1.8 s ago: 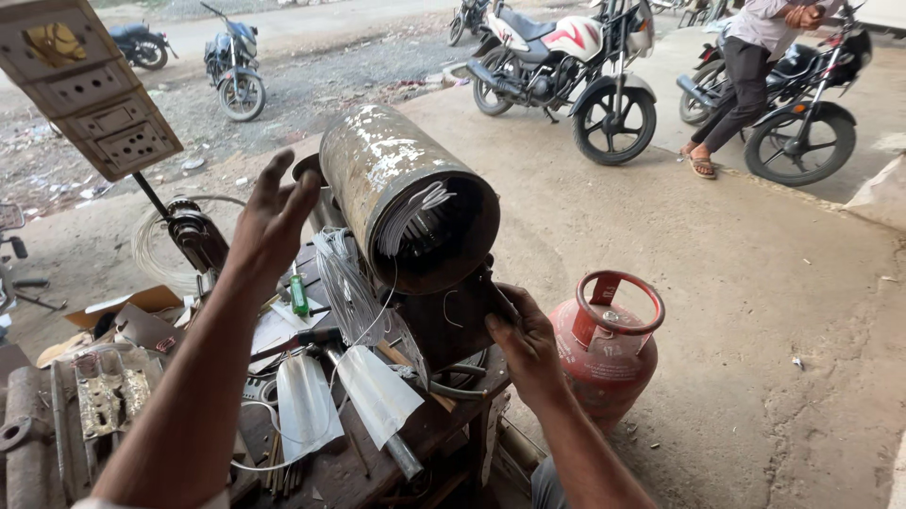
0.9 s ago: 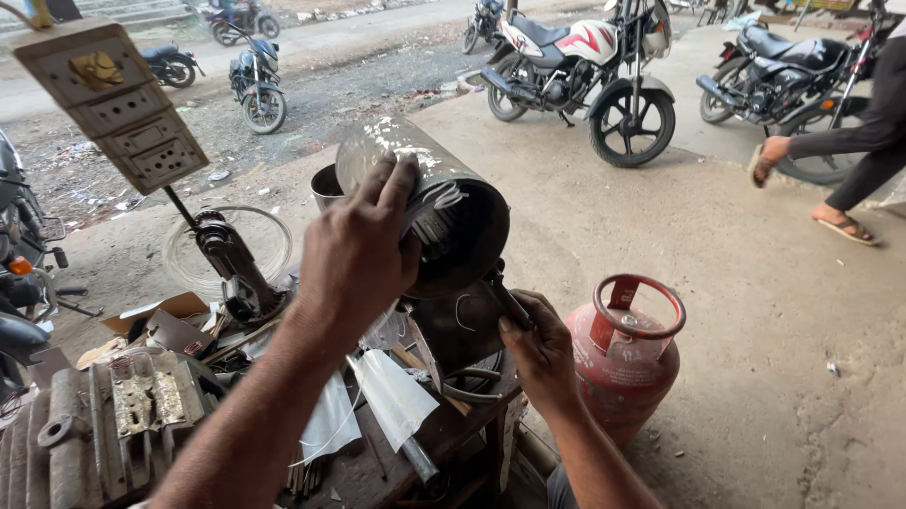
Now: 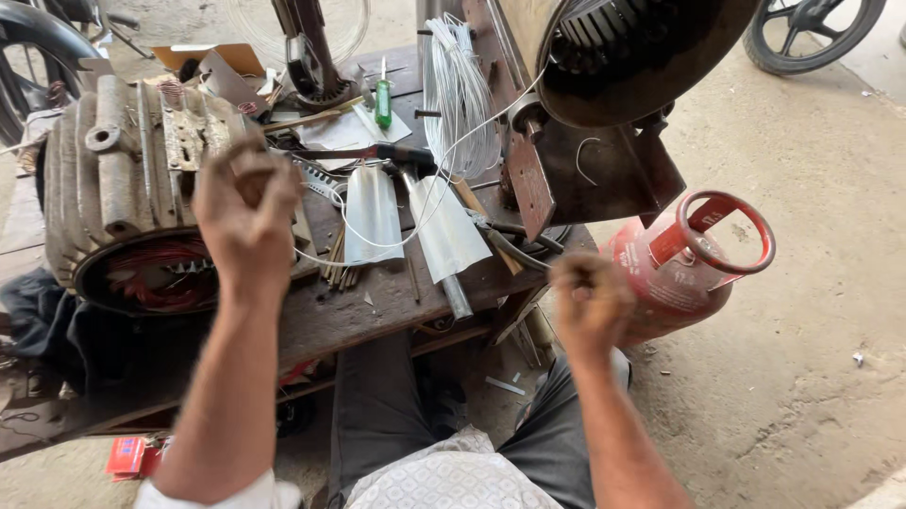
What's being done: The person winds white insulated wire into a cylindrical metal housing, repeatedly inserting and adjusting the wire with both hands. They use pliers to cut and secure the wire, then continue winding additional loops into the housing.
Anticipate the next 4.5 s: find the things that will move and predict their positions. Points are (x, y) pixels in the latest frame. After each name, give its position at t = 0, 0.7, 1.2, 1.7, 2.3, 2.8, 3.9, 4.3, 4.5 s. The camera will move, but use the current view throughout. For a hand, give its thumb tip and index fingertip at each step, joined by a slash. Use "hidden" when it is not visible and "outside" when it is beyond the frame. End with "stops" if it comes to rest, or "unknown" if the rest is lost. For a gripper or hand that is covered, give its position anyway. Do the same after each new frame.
white insulation sheet: (447, 228) (454, 245) (518, 327) (573, 316) (762, 254) (707, 242) (678, 63) stops
left hand: (293, 161)/(261, 127) (431, 284)/(440, 272) (488, 303)/(489, 277) (560, 292)/(557, 267) (697, 247)/(695, 80) (659, 227)/(691, 72) (666, 209)/(634, 183) stops
right hand: (558, 263)/(566, 259) (498, 272)/(501, 257) (542, 378)/(559, 358) (589, 345)/(618, 308) (761, 313)/(791, 294) (724, 301)/(746, 280) (718, 147)/(714, 92) (719, 147)/(708, 98) (723, 134)/(716, 103)

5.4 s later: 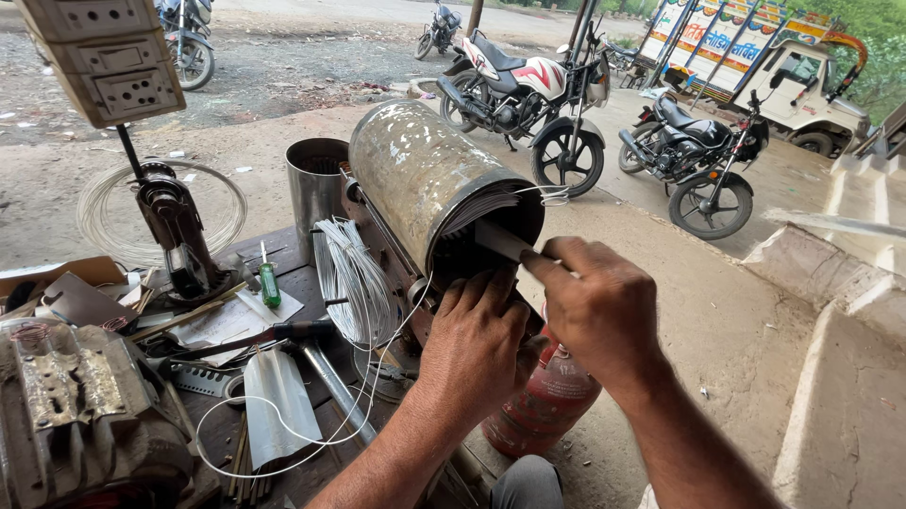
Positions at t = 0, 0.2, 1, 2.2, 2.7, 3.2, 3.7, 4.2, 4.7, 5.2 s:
white insulation sheet: (503, 242) (491, 233) (477, 230) (485, 226) stops
white insulation sheet: (280, 410) (280, 410) (280, 410) (284, 393) (265, 402) (407, 460) (437, 484) (464, 464) (485, 335) (467, 285)
left hand: (536, 351)/(516, 324) (534, 347)/(517, 307) (530, 360)/(506, 339) (273, 402)/(226, 362) (263, 398)/(209, 347) (424, 484)/(411, 453) (402, 464)/(404, 411) (404, 441)/(414, 420) (461, 387)/(441, 337) (467, 357)/(449, 310)
right hand: (542, 263)/(528, 256) (521, 255)/(511, 253) (494, 244)/(487, 241) (463, 496)/(465, 480) outside/(435, 501) outside/(415, 437) (441, 505)/(436, 444) (479, 466)/(472, 446) (511, 344)/(502, 319) (492, 291)/(481, 265)

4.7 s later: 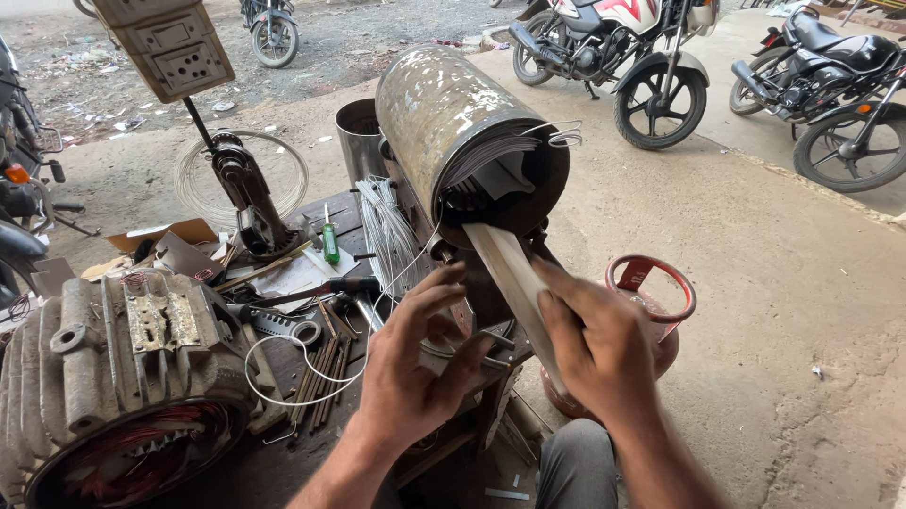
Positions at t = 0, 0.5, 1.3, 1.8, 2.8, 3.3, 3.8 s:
rusty metal roller stand: (478, 283) (478, 283) (478, 283) (457, 285) (430, 251) stops
white insulation sheet: (515, 290) (489, 236) (478, 201) (474, 180) hidden hidden hidden
large white wire coil: (391, 238) (391, 238) (391, 238) (391, 238) (412, 264) (392, 263) (392, 263)
left hand: (481, 339)/(459, 288) (492, 310)/(471, 263) (485, 270)/(455, 259) (211, 278)/(173, 272) (380, 250)/(376, 206) (425, 378)/(426, 292) (344, 255)/(340, 248)
right hand: (544, 299)/(536, 274) (515, 242)/(506, 216) (498, 209)/(497, 200) (475, 211)/(485, 190) (595, 279)/(598, 294) (488, 344)/(494, 343) (444, 262)/(448, 241)

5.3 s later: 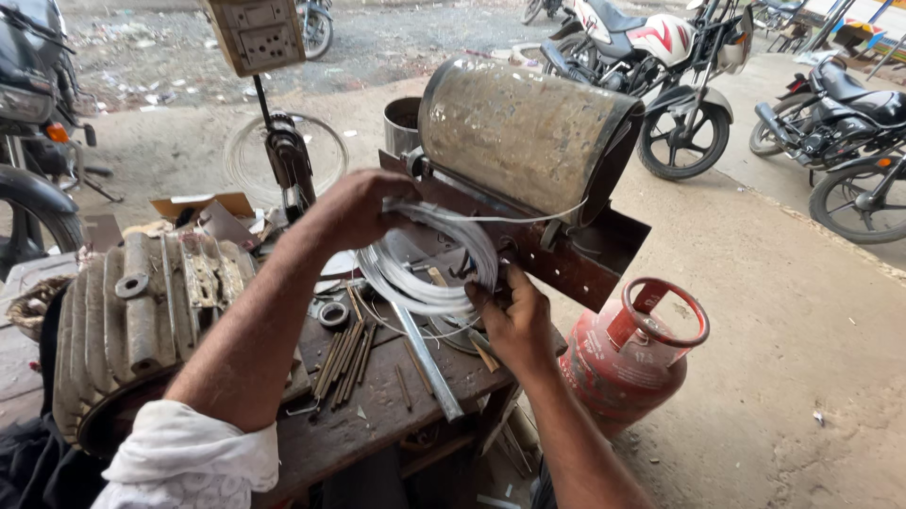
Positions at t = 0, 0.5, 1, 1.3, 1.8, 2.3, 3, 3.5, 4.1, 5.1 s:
large white wire coil: (429, 257) (411, 305) (409, 302) (400, 258) (419, 234) (429, 248) (441, 251) stops
left hand: (418, 216)/(427, 202) (410, 282)/(414, 251) (371, 334)/(404, 319) (378, 304)/(410, 271) (371, 256)/(381, 243) (385, 256)/(394, 249) (430, 295)/(432, 275) (434, 286)/(442, 280) (455, 287)/(451, 284) (318, 122)/(315, 181)
right hand: (472, 287)/(481, 269) (479, 317)/(492, 292) (479, 291)/(453, 283) (464, 262)/(461, 238) (493, 269)/(468, 249) (499, 281)/(471, 252) (508, 295)/(491, 275) (505, 290)/(500, 272) (483, 321)/(486, 301) (499, 320)/(514, 294)

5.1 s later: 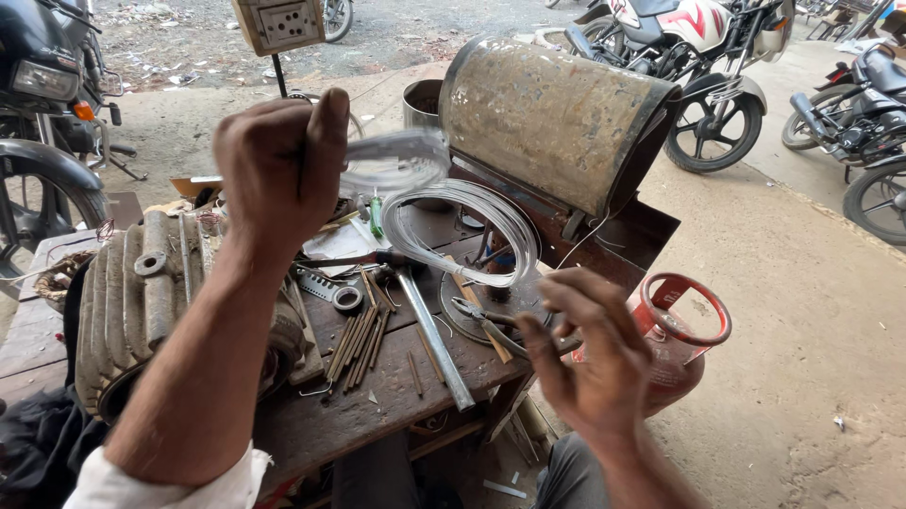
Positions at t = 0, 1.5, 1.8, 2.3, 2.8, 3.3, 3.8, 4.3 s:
small white wire coil: (385, 160) (483, 438) (526, 391) (690, 430) (627, 383) (580, 398) (564, 401) (557, 400)
left hand: (337, 102)/(333, 164) (499, 423)/(445, 389) (495, 326)/(493, 250) (403, 253)/(364, 226) (473, 309)/(476, 256) (550, 392)/(556, 307) (537, 392)/(542, 329) (517, 389)/(506, 337)
right hand: (517, 312)/(533, 286) (480, 453)/(473, 394) (625, 386)/(597, 377) (737, 414)/(710, 391) (742, 391)/(707, 394) (625, 375)/(616, 359) (629, 396)/(620, 353) (660, 390)/(620, 358)

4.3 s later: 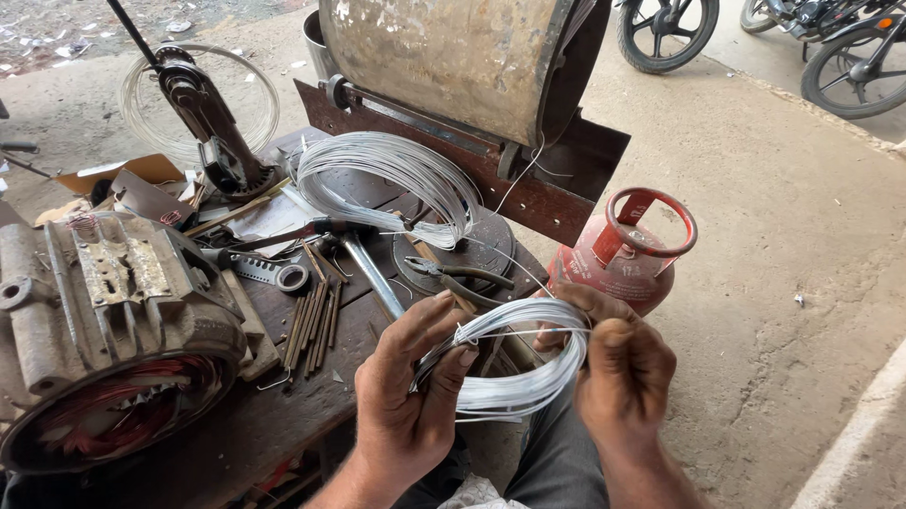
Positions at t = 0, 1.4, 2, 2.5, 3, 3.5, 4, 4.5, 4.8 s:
small white wire coil: (510, 358) (529, 378) (530, 358) (469, 329) (465, 330) (486, 365) (473, 376) (485, 366) (462, 318)
left hand: (466, 353)/(444, 300) (452, 377)/(417, 303) (546, 391)/(492, 281) (390, 343)/(384, 271) (379, 307)/(393, 231) (466, 420)/(483, 282) (517, 473)/(483, 298) (533, 429)/(508, 326) (472, 349)/(456, 249)
right hand: (616, 330)/(574, 299) (625, 350)/(626, 341) (640, 322)/(630, 319) (602, 290)/(600, 293) (627, 472)/outside (488, 396)/(578, 265) (476, 422)/(541, 289) (496, 399)/(546, 309) (515, 438)/(578, 285)

